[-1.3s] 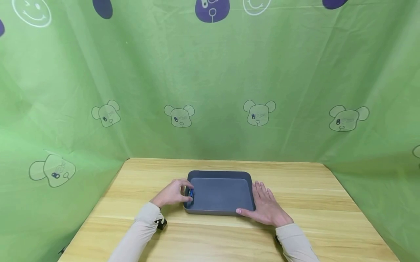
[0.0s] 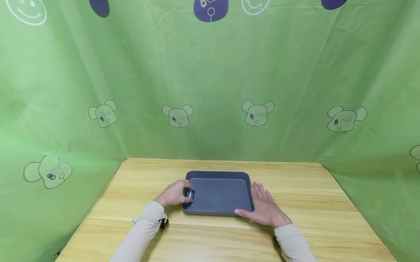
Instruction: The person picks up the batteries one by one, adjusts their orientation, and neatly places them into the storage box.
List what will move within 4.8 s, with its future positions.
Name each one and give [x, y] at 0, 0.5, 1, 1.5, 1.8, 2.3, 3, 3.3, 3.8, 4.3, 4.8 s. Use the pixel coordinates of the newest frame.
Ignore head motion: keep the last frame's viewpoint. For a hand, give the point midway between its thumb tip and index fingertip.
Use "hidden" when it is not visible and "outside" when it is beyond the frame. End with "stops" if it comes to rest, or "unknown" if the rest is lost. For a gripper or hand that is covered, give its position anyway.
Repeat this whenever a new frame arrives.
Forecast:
white patterned battery: hidden hidden [145, 223] [145, 223] [145, 223] [144, 222] [147, 217] [149, 214] [147, 215] [147, 213] [157, 205]
blue and gold battery: hidden hidden [136, 243] [136, 243] [136, 243] [136, 243] [147, 254] [150, 258] outside outside outside
slim light gray battery: hidden hidden hidden hidden hidden hidden [150, 221] [154, 214] [158, 217] stops
light green battery: hidden hidden [135, 237] [135, 237] [135, 237] [135, 237] [144, 245] [147, 249] [150, 253] [153, 255] [154, 256]
left hand: [204, 195] [198, 190] [177, 191] [160, 207] [156, 216] [153, 224] [159, 222] [164, 214] [160, 214] [161, 213] [170, 204]

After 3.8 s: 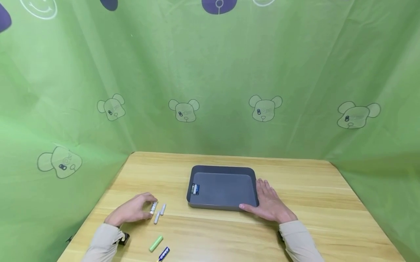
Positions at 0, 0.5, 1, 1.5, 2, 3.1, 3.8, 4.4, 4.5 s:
white patterned battery: [154, 207] [154, 206] [163, 198] [173, 191] [181, 188] [195, 187] [197, 187] [200, 189] [200, 189]
blue and gold battery: [163, 255] [171, 259] [179, 260] hidden hidden hidden hidden hidden hidden
left hand: [166, 207] [167, 206] [176, 198] [185, 191] [193, 188] [205, 186] [208, 187] [211, 188] [212, 188]

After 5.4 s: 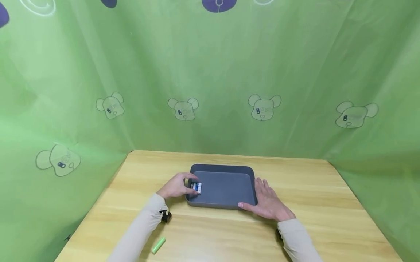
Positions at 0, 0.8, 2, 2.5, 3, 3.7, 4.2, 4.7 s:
left hand: [209, 185] [199, 217] unknown

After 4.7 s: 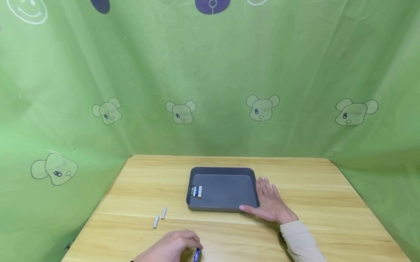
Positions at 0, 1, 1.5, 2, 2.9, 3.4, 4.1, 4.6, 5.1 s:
blue and gold battery: [197, 256] [191, 199] [195, 191] [198, 189] [199, 189] [200, 191] stops
left hand: [211, 256] [204, 199] [207, 190] [210, 188] [210, 188] [212, 190] [214, 190] [215, 191] [209, 185]

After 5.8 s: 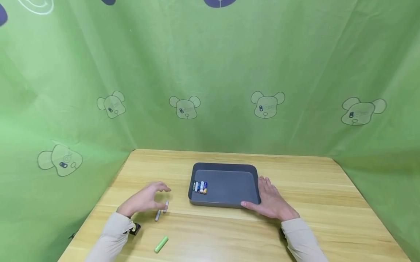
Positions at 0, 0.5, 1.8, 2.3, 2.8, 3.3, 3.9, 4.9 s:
slim light gray battery: [166, 206] [165, 207] [172, 203] [181, 193] [191, 189] [198, 187] [203, 187] [208, 188]
left hand: [180, 198] [179, 207] [184, 201] [193, 192] [203, 188] [210, 186] [216, 186] [219, 187]

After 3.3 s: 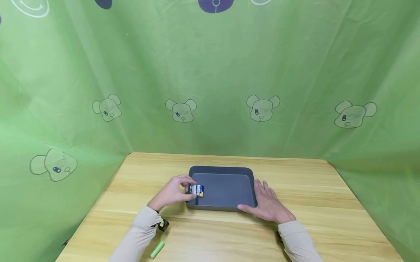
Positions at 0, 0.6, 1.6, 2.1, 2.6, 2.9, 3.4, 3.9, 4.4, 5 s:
slim light gray battery: [194, 190] [200, 190] [204, 191] stops
left hand: [207, 189] [212, 189] [216, 190] [216, 191] [217, 191] [217, 191] [209, 183] [180, 192] [167, 213] [169, 218]

